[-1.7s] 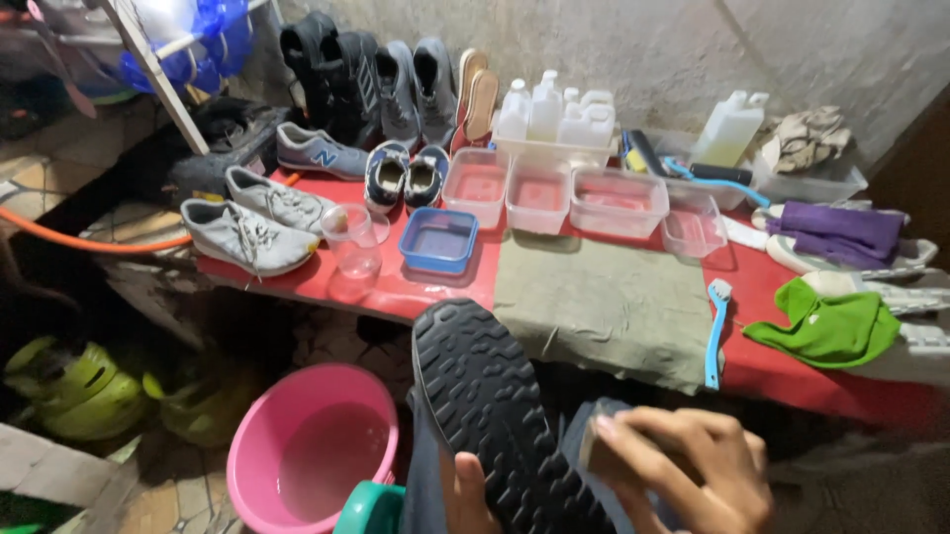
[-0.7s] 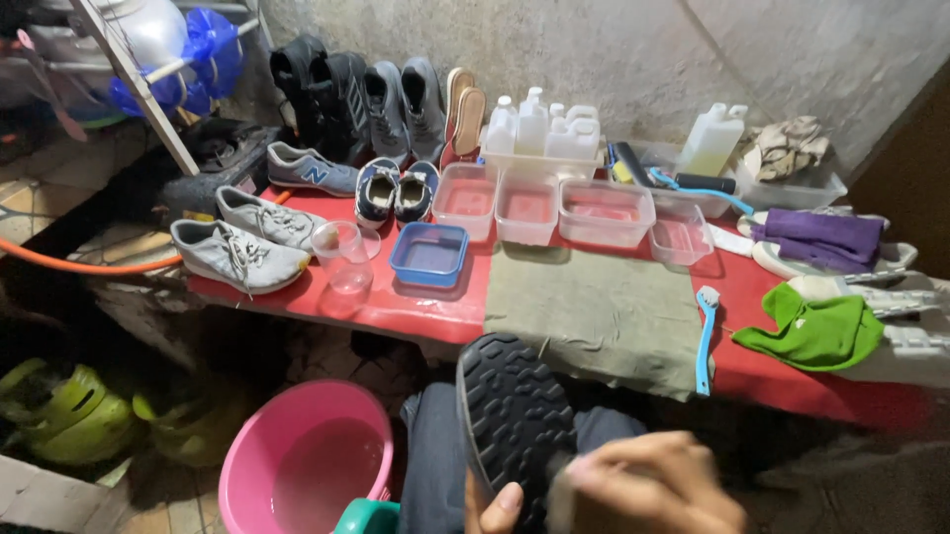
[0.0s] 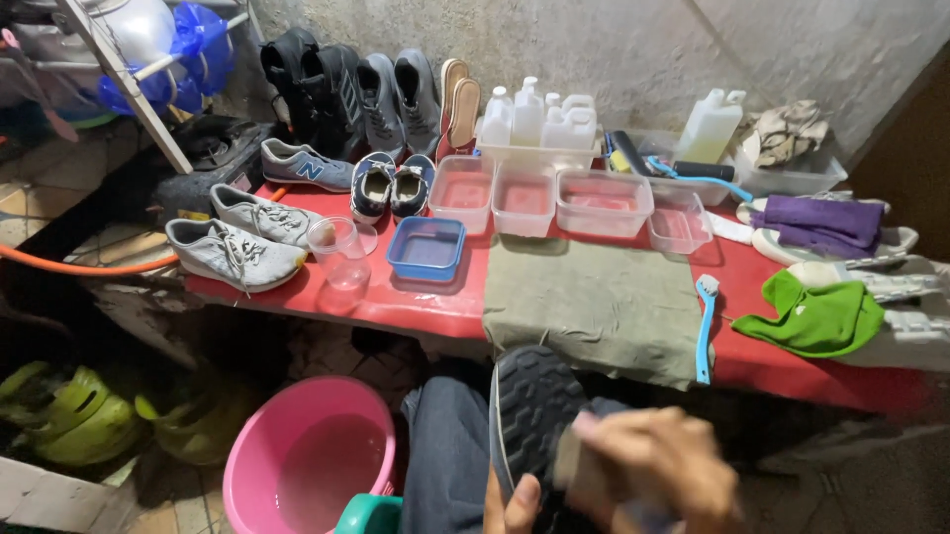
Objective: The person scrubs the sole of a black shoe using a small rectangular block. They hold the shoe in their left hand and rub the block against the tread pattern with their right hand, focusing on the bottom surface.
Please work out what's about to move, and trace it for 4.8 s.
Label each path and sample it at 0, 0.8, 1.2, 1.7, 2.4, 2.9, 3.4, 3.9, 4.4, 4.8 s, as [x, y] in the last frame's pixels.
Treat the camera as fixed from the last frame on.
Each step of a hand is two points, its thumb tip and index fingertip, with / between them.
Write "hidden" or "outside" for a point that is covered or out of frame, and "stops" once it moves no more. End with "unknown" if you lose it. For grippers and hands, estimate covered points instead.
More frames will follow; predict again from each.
grey-blue sneaker with black sole: [537, 442] [544, 449] [542, 455] [549, 454] [557, 461] [565, 476] [579, 479] stops
small rectangular wooden brush block: [594, 467] [665, 430] [634, 445] [609, 442] [652, 438] [621, 482] [664, 432] [669, 465] [705, 443] [689, 460]
left hand: [529, 483]/[515, 435] [523, 485]/[519, 427] [532, 460]/[526, 422] [497, 527]/[512, 484] [520, 462]/[550, 403] [546, 484]/[546, 420] [533, 461]/[563, 416] [577, 516]/[573, 419] [581, 522]/[581, 427] [581, 523]/[584, 430]
right hand: [573, 473]/[576, 425] [635, 430]/[647, 380] [604, 460]/[615, 400] [610, 466]/[592, 399] [627, 443]/[627, 386] [578, 501]/[593, 427] [630, 424]/[646, 377] [627, 491]/[646, 413] [652, 450]/[675, 378] [634, 476]/[651, 397]

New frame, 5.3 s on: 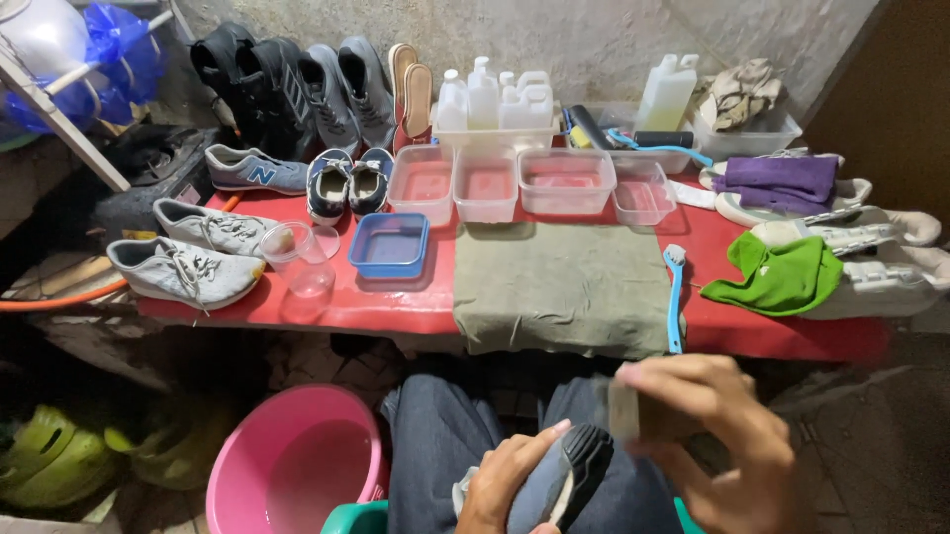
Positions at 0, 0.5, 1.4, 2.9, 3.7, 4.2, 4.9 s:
grey-blue sneaker with black sole: [552, 484] [552, 488] [513, 452] [518, 461] [520, 465] [536, 462] [525, 459]
small rectangular wooden brush block: [653, 415] [645, 420] [559, 471] [600, 433] [559, 458] [593, 433] [563, 464]
left hand: [553, 523]/[561, 424] [556, 526]/[564, 426] [482, 439]/[498, 403] [471, 423]/[512, 400] [491, 440]/[519, 419] [491, 427]/[530, 415] [496, 431]/[533, 409]
right hand: [625, 435]/[631, 374] [631, 440]/[611, 387] [548, 497]/[532, 442] [582, 461]/[569, 404] [544, 485]/[530, 434] [594, 431]/[559, 412] [551, 489]/[537, 436]

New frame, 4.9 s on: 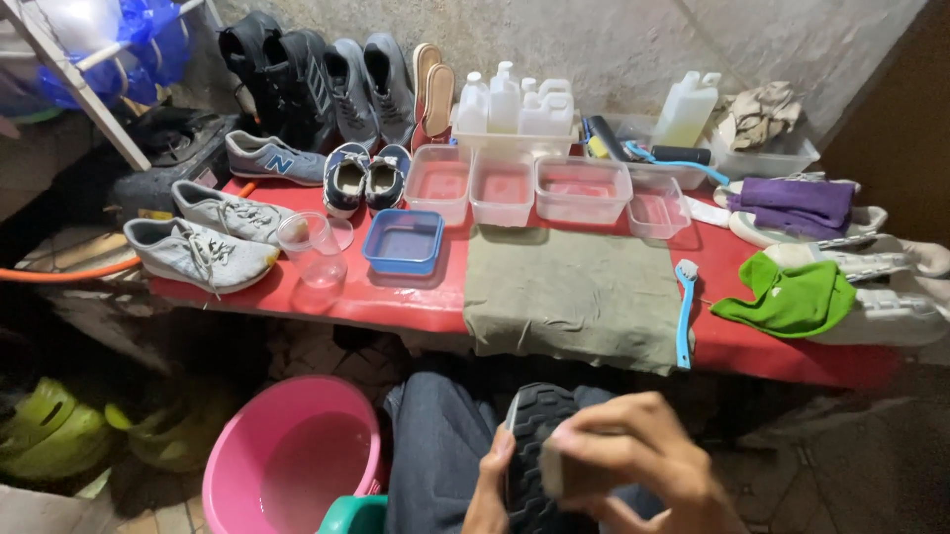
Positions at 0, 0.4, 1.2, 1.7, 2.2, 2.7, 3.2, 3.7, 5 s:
grey-blue sneaker with black sole: [534, 463] [538, 465] [537, 462] [523, 478] [524, 496] [565, 500] [518, 502] [512, 501] [506, 467]
small rectangular wooden brush block: [582, 469] [597, 469] [594, 446] [571, 441] [572, 492] [650, 460] [616, 528] [644, 466] [533, 521]
left hand: [508, 433]/[544, 414] [522, 438]/[562, 404] [518, 433]/[550, 400] [506, 414]/[556, 411] [500, 436]/[553, 438] outside/[578, 449] [570, 516]/[584, 460] [568, 523]/[588, 471] [462, 438]/[523, 417]
right hand: [569, 493]/[558, 439] [570, 501]/[561, 430] [570, 477]/[567, 414] [549, 472]/[546, 407] [535, 522]/[540, 460] [612, 481]/[627, 419] outside/[579, 530] [605, 477]/[611, 434] [502, 521]/[508, 492]

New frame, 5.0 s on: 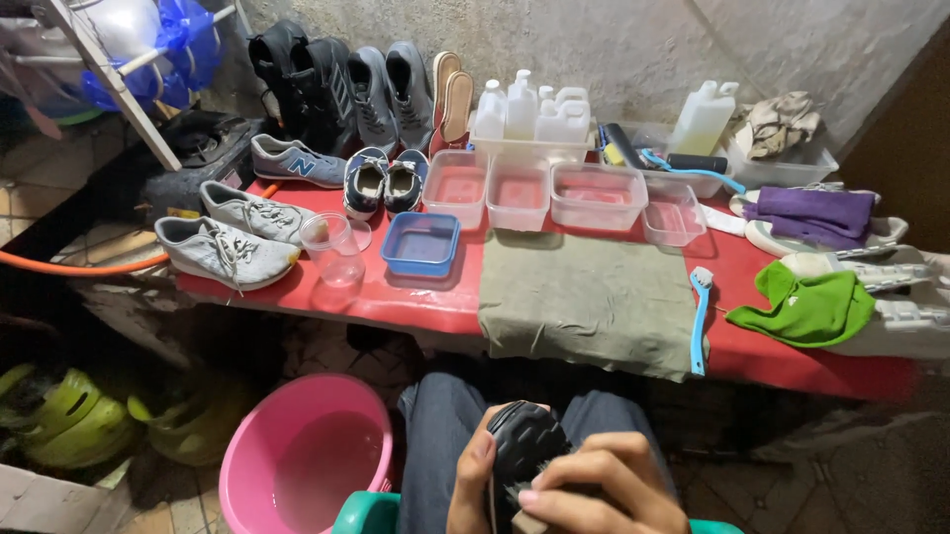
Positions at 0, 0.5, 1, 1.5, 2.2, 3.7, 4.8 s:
grey-blue sneaker with black sole: [522, 463] [529, 470] [533, 464] [548, 441] [503, 439] [493, 453] [485, 421]
small rectangular wooden brush block: [552, 512] [603, 456] [555, 502] [589, 454] [589, 459] [584, 475] [705, 346]
left hand: [480, 433]/[539, 415] [495, 436]/[511, 419] [509, 414]/[546, 464] [551, 446]/[557, 422] [477, 403]/[498, 395] [430, 388]/[498, 379] [439, 385]/[435, 339]
right hand: [521, 511]/[528, 484] [550, 481]/[565, 432] [546, 508]/[531, 474] [582, 476]/[572, 428] [596, 472]/[568, 443] [541, 486]/[549, 436] [680, 348]/[699, 315]

